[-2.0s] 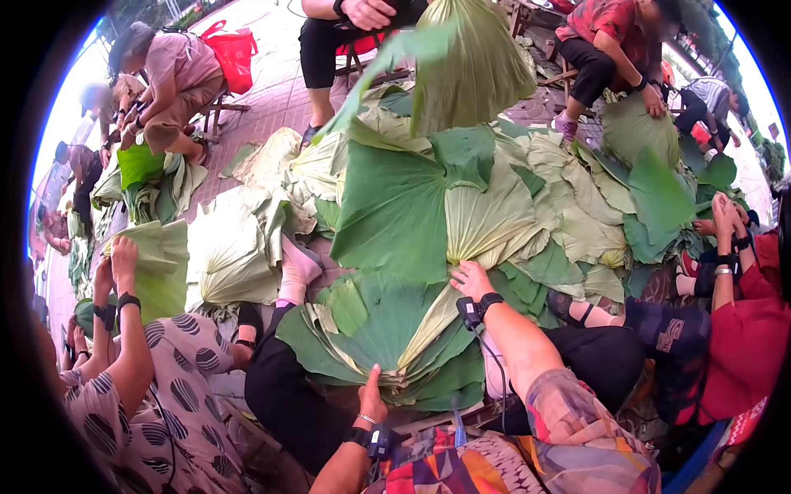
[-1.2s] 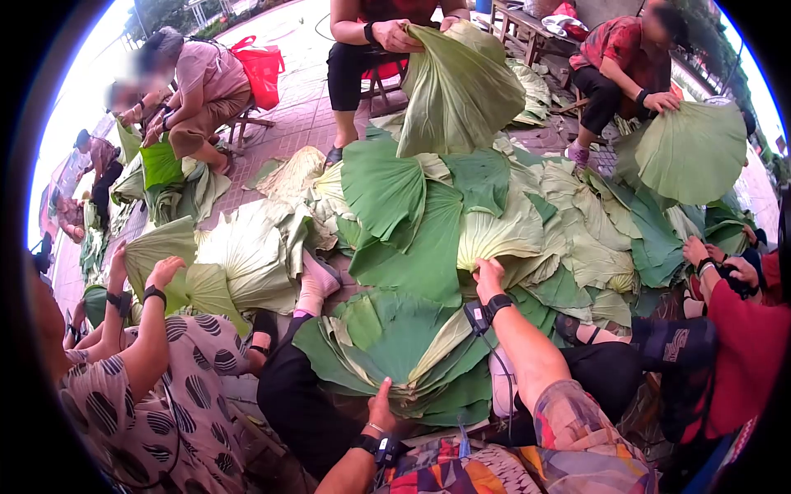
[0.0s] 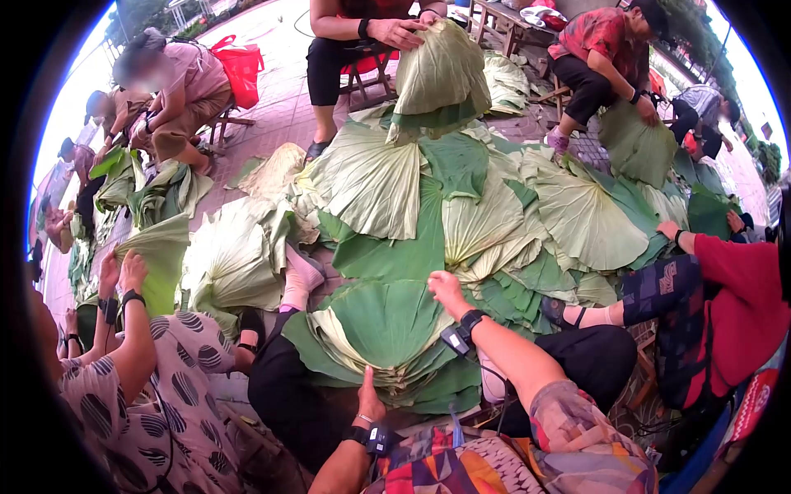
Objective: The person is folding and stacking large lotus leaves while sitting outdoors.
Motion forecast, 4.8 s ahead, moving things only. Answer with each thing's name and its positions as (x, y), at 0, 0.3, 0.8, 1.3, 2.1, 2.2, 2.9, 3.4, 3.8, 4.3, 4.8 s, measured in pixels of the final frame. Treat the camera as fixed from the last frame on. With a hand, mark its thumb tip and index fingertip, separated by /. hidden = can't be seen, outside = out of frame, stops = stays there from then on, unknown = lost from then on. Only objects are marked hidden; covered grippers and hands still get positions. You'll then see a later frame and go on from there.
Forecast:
folded lotus leaf: (480, 226) (480, 226) (474, 219) (484, 182) (365, 321) (366, 320) (368, 313) (368, 315) (369, 319) hidden hidden
folded lotus leaf: hidden hidden hidden hidden (482, 222) (482, 222) (482, 222) (475, 211) (498, 170) (361, 318) (365, 315)
right hand: (424, 281)/(425, 278) (455, 263)/(458, 261) (449, 247)/(453, 248) (460, 192)/(462, 195) (404, 292)/(403, 288) (433, 271)/(433, 269) (450, 248)/(454, 248) (451, 230)/(456, 234) (470, 183)/(473, 201) (368, 363)/(368, 352) (441, 265)/(439, 265)

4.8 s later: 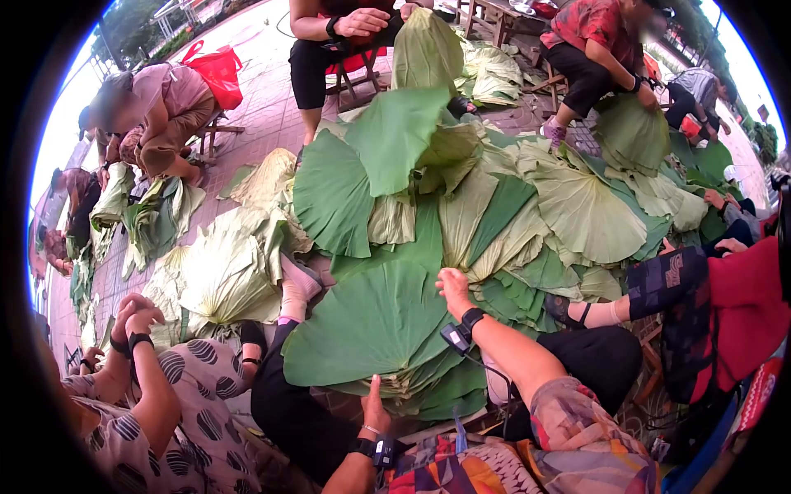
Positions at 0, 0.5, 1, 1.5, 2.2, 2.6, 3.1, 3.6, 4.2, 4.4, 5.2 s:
folded lotus leaf: (466, 220) (464, 216) (469, 200) (364, 335) (373, 323) (373, 323) (367, 331) hidden hidden hidden hidden
folded lotus leaf: (499, 216) (499, 216) (499, 216) (499, 216) (487, 218) (482, 206) (465, 171) (375, 335) (393, 323) (396, 321) (372, 342)
folded lotus leaf: hidden hidden hidden hidden hidden hidden (512, 271) (512, 271) (497, 232) (494, 222) (403, 297)
right hand: (441, 270)/(439, 269) (446, 262)/(450, 261) (488, 201)/(486, 200) (384, 371)/(387, 362) (464, 265)/(470, 264) (469, 243)/(474, 249) (449, 217)/(453, 206) (391, 357)/(390, 348) (480, 275)/(488, 269) (478, 271)/(480, 268) (392, 294)/(390, 285)

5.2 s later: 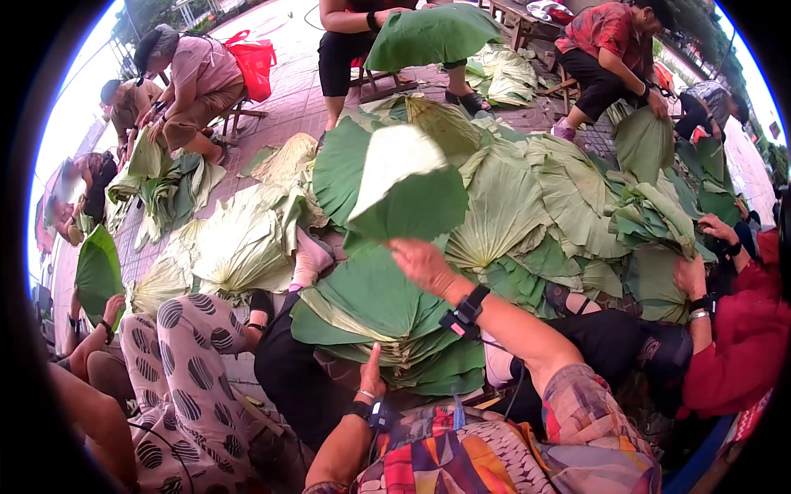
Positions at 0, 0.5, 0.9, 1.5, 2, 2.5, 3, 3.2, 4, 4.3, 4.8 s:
folded lotus leaf: (408, 191) (383, 281) (416, 258) (437, 246) (424, 272) hidden hidden hidden hidden hidden hidden
folded lotus leaf: (497, 216) (497, 216) (497, 216) (499, 208) (501, 165) (391, 280) (387, 280) (387, 281) (388, 283) (347, 307) hidden
wrinkled lotus leaf: hidden hidden hidden hidden hidden (525, 243) (525, 243) (525, 243) (541, 181) (386, 250) (362, 278)
right hand: (399, 254)/(398, 246) (400, 301)/(400, 293) (485, 261)/(490, 257) (483, 252)/(487, 253) (494, 174)/(496, 179) (399, 330)/(399, 322) (483, 248)/(485, 246) (508, 250)/(507, 251) (485, 193)/(486, 196) (407, 306)/(403, 301) (485, 265)/(491, 256)

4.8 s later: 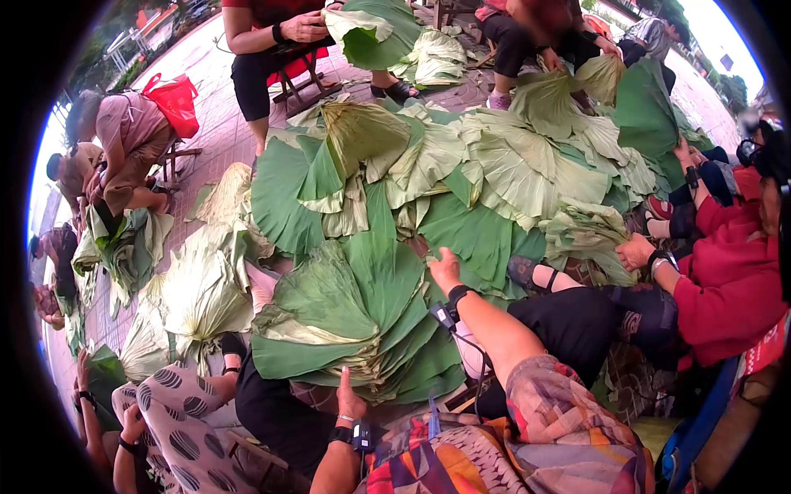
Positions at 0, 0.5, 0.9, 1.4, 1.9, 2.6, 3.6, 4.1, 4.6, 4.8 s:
withered pale lotus leaf: hidden hidden hidden (472, 268) (469, 235) (460, 210) (465, 140) (428, 130) stops
bunch of green lotus leaves: (470, 232) (470, 232) (470, 232) (470, 232) (470, 232) (470, 232) (470, 232) (470, 232) (454, 221) (455, 221)
right hand: (437, 260)/(442, 250) (479, 267)/(487, 264) (436, 286)/(439, 272) (479, 270)/(481, 269) (496, 242)/(498, 239) (502, 182)/(503, 177) (509, 187)/(512, 180) (495, 231)/(510, 234) (483, 211)/(496, 226) (487, 211)/(497, 223)

